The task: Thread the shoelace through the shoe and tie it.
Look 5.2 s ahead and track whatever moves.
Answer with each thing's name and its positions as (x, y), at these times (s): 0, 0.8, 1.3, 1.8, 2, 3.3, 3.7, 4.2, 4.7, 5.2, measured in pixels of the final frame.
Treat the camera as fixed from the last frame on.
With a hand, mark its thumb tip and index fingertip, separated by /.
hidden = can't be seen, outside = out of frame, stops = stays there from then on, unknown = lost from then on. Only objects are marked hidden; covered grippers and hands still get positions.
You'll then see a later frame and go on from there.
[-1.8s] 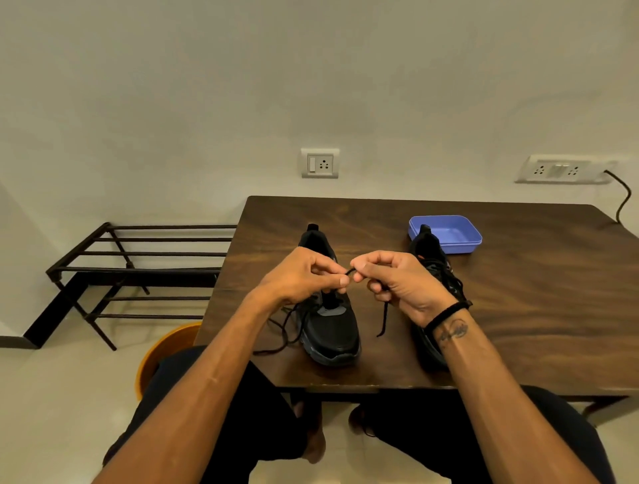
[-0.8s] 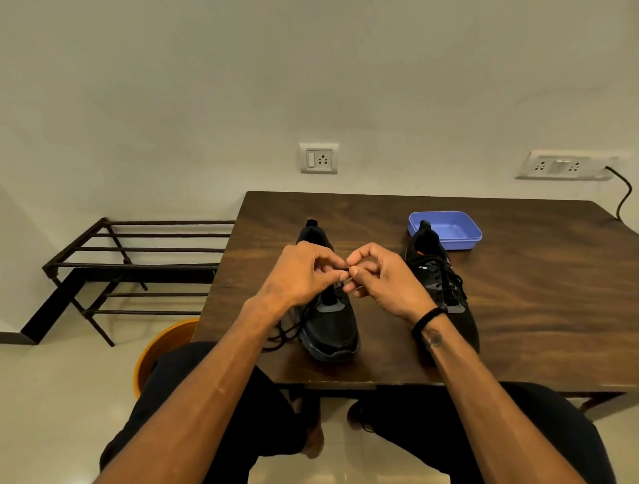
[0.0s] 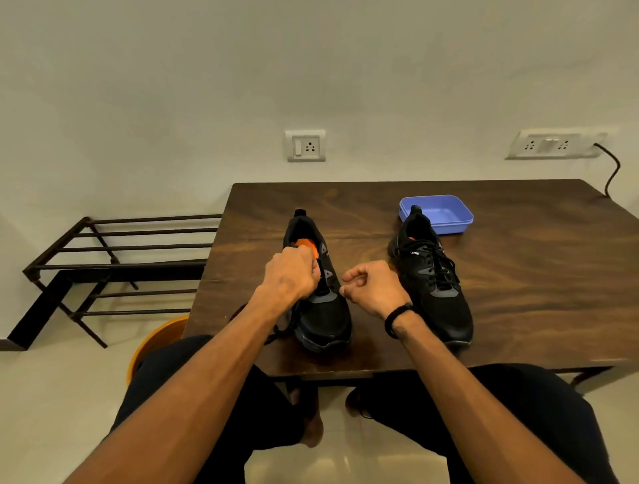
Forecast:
black sneaker with orange insole: (318, 289) (318, 287) (318, 288) (317, 288) (317, 287) (318, 286) (318, 286) (322, 286) (310, 297) (310, 301)
black shoelace: (280, 324) (255, 309) (255, 310) (253, 312) (343, 269) (303, 280) (303, 280) (339, 271) (337, 282) (336, 294)
left hand: (315, 268)/(312, 271) (325, 280)/(330, 279) (325, 282)/(330, 283) (326, 288)/(327, 276) (323, 283)/(307, 268) (307, 284)/(305, 286) (299, 264)/(310, 279) (313, 301)/(305, 299) (278, 299)/(277, 300) (287, 277)/(285, 275)
right hand: (340, 291)/(343, 283) (334, 292)/(336, 281) (333, 293)/(335, 282) (341, 273)/(335, 276) (393, 219)/(389, 216) (343, 278)/(338, 268) (356, 251)/(355, 258) (368, 210)/(361, 212) (416, 211)/(409, 213) (389, 236)/(386, 229)

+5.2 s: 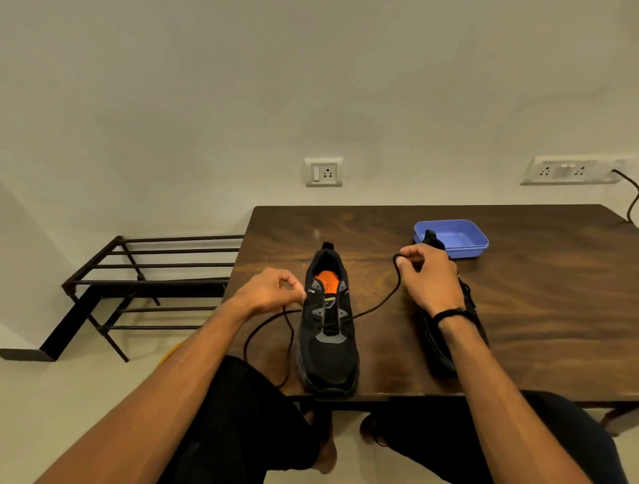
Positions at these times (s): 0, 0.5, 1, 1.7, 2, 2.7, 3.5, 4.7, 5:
black shoelace: (351, 315) (354, 322) (351, 309) (353, 304) (355, 318) (324, 314) stops
left hand: (305, 297)/(302, 296) (312, 303)/(311, 299) (348, 317)/(343, 299) (311, 274)/(315, 273) (336, 287)/(342, 262) (315, 317)/(317, 312) (320, 321)/(316, 314) (311, 316)/(316, 313) (317, 320)/(316, 310)
right hand: (403, 260)/(400, 253) (372, 291)/(367, 289) (352, 287)/(346, 279) (400, 286)/(393, 284) (339, 295)/(338, 281) (326, 317)/(334, 308) (324, 319)/(334, 305) (337, 319)/(337, 327) (334, 313)/(334, 320)

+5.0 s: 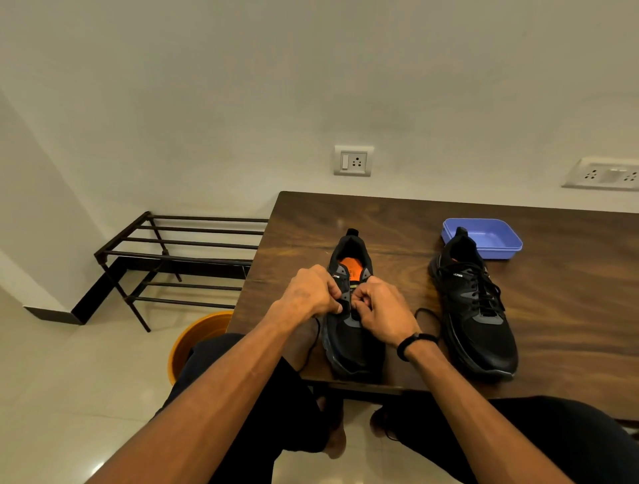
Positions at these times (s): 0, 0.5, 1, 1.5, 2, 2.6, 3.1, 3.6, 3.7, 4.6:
black shoelace: (347, 302) (346, 297) (320, 296) (318, 296) (315, 290) (330, 298) (313, 293) (321, 297) (324, 295) (348, 300)
left hand: (340, 309)/(339, 298) (340, 292)/(339, 295) (316, 245)/(312, 263) (330, 281)/(327, 273) (306, 246)/(303, 253) (334, 299)/(333, 298) (298, 265)/(293, 262) (316, 312)/(314, 315) (320, 305)/(322, 310) (349, 275)/(359, 268)
right hand: (357, 303)/(357, 310) (348, 297)/(348, 305) (350, 300)/(353, 291) (353, 315)/(358, 286) (352, 315)/(357, 289) (354, 331)/(356, 289) (354, 331)/(361, 295) (354, 331)/(358, 293) (355, 331)/(357, 290) (353, 297)/(355, 300)

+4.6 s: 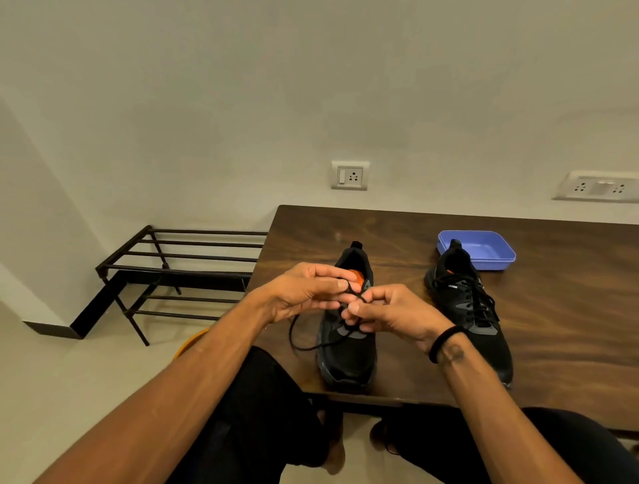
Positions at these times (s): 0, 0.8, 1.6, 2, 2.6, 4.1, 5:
black shoelace: (344, 312) (382, 287) (338, 320) (322, 322) (314, 333) (290, 306) (290, 306)
left hand: (345, 287)/(355, 281) (372, 289)/(378, 282) (377, 297)/(383, 288) (350, 289)/(351, 295) (355, 298)/(355, 292) (356, 300)/(355, 302) (355, 302)/(354, 305)
right hand: (350, 309)/(351, 312) (393, 284)/(390, 288) (381, 290)/(383, 293) (387, 303)/(383, 290) (369, 318)/(371, 310) (365, 316)/(368, 310) (365, 315)/(365, 310)

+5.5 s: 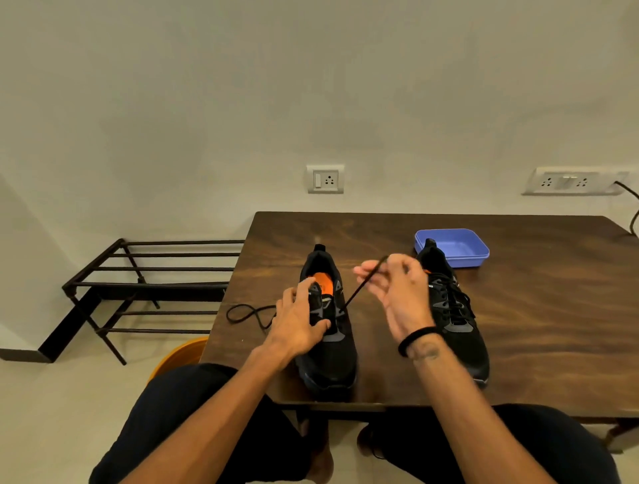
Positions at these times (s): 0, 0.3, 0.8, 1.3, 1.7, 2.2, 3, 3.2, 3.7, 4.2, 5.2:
black shoelace: (346, 304) (345, 314) (345, 302) (330, 315) (332, 320) (345, 314) (339, 314) (338, 314) (324, 311) (326, 307) (321, 309)
left hand: (330, 322)/(314, 276) (298, 339)/(299, 288) (284, 332)/(295, 315) (309, 322)/(306, 321) (307, 310)/(302, 306) (341, 308)/(344, 296) (336, 290)/(337, 282) (334, 284)/(333, 281) (315, 312)/(318, 305) (331, 308)/(308, 305) (314, 306)/(316, 306)
right hand: (392, 260)/(386, 261) (377, 280)/(384, 276) (406, 240)/(400, 249) (356, 314)/(364, 317) (365, 296)/(374, 292) (354, 296)/(351, 289) (340, 292)/(342, 284) (338, 293)/(337, 287) (334, 308)/(337, 305) (335, 298)/(334, 304) (327, 304)/(321, 312)

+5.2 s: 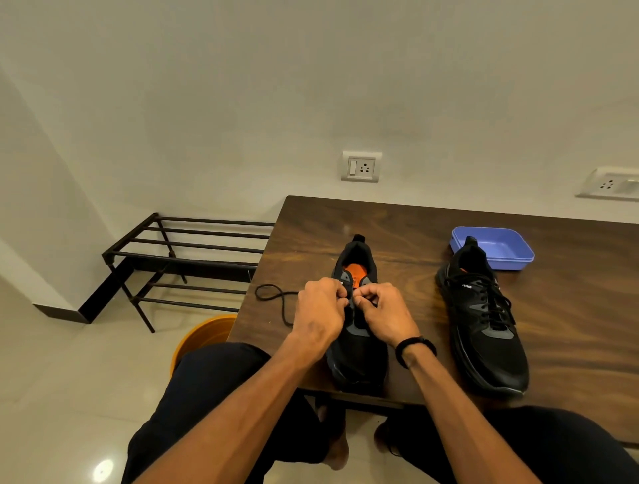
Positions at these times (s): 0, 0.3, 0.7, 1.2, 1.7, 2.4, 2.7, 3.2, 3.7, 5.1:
black sneaker with orange insole: (356, 316) (353, 316) (355, 316) (361, 317) (362, 316) (366, 317) (368, 318) stops
black shoelace: (351, 299) (350, 300) (341, 294) (312, 300) (315, 295) (280, 294) (282, 294) (365, 314) (358, 277) (355, 316)
left hand: (345, 296)/(347, 296) (343, 298)/(344, 290) (337, 281)/(336, 284) (306, 262)/(300, 256) (321, 261)/(319, 266) (356, 309)/(353, 303) (343, 294)/(340, 277) (370, 307)/(369, 307) (328, 268)/(327, 280) (381, 281)/(388, 280)
right hand: (358, 295)/(352, 303) (359, 296)/(354, 298) (347, 297)/(352, 275) (343, 318)/(344, 283) (347, 319)/(359, 268) (351, 329)/(363, 272) (360, 326)/(368, 270) (371, 321)/(386, 308) (439, 265)/(435, 262) (394, 290)/(388, 283)

